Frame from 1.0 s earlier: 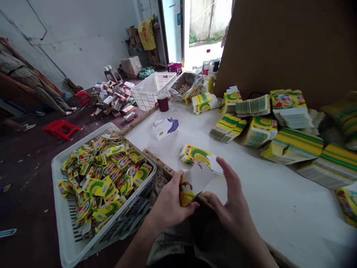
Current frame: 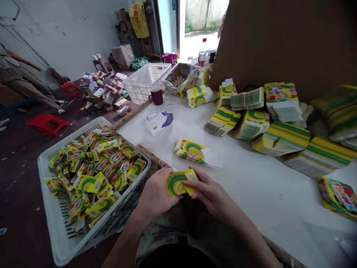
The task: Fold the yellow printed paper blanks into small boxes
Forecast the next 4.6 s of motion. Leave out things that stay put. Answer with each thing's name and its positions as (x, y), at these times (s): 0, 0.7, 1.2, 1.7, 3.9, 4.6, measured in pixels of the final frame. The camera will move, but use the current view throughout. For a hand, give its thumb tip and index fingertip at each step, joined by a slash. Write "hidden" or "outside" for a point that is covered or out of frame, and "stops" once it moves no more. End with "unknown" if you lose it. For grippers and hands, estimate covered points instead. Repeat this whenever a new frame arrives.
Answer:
yellow printed paper box blank: (193, 151) (192, 149) (168, 174) (179, 173) (186, 181) hidden
left hand: (181, 194)/(175, 173) (154, 162)/(152, 160) (166, 175)/(172, 166) (170, 169)/(173, 163) unknown
right hand: (192, 192)/(183, 182) (200, 162)/(203, 158) (183, 184)/(192, 185) (181, 184)/(184, 178) (193, 191)/(187, 178) (202, 159)/(202, 156)

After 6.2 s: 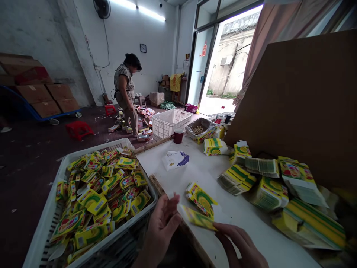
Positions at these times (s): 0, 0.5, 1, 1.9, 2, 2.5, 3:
yellow printed paper box blank: hidden (206, 244) (200, 239) (190, 234) (190, 232) (159, 184) hidden
left hand: (180, 214)/(176, 197) outside/(204, 223) (198, 259)/(196, 218) (188, 261)/(188, 219) (189, 258)/(188, 220) (161, 191)/(154, 183) (168, 197)/(167, 195)

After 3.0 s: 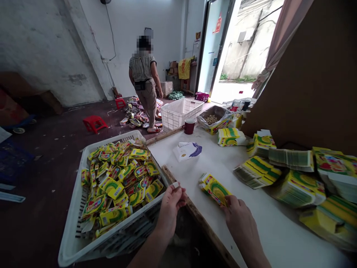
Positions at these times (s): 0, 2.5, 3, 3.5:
yellow printed paper box blank: (216, 190) hidden (217, 224) (219, 232)

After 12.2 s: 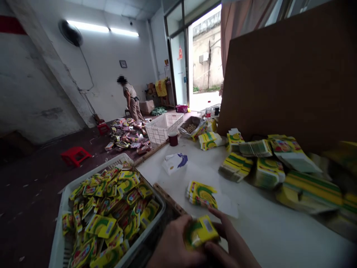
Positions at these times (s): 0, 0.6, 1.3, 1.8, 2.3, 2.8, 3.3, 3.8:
yellow printed paper box blank: (201, 232) (132, 173) stops
yellow printed paper box blank: (204, 193) (203, 193) (176, 218) (190, 217) (205, 211) (209, 238) (206, 223) (207, 229)
left hand: (203, 242)/(196, 219) (168, 199)/(162, 193) (174, 209)/(184, 207) (196, 217)/(187, 210) (180, 216)/(170, 190) (211, 253)/(195, 210) (209, 233)/(195, 205) (207, 253)/(203, 226)
right hand: (212, 239)/(209, 211) (213, 206)/(213, 202) (189, 240)/(197, 236) (195, 230)/(195, 224) (224, 218)/(212, 209) (217, 218)/(200, 211) (213, 226)/(201, 210) (212, 240)/(207, 229)

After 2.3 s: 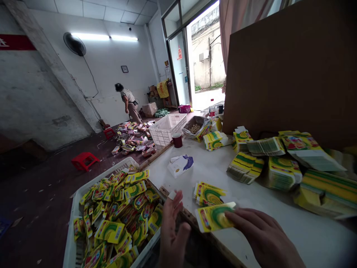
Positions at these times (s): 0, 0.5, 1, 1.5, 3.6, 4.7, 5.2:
yellow printed paper box blank: (215, 217) (221, 247) (217, 230) (218, 236) hidden hidden hidden
yellow printed paper box blank: (211, 194) (211, 194) (211, 194) (211, 194) (202, 222) (215, 242) (215, 242)
left hand: (188, 224)/(176, 194) (224, 263)/(204, 215) (220, 241)/(204, 210) (220, 263)/(214, 233) unknown
right hand: (236, 225)/(223, 214) (229, 225)/(210, 216) (225, 233)/(210, 216) (225, 249)/(219, 237) (208, 234)/(207, 230) (219, 243)/(210, 214) (226, 263)/(210, 239)

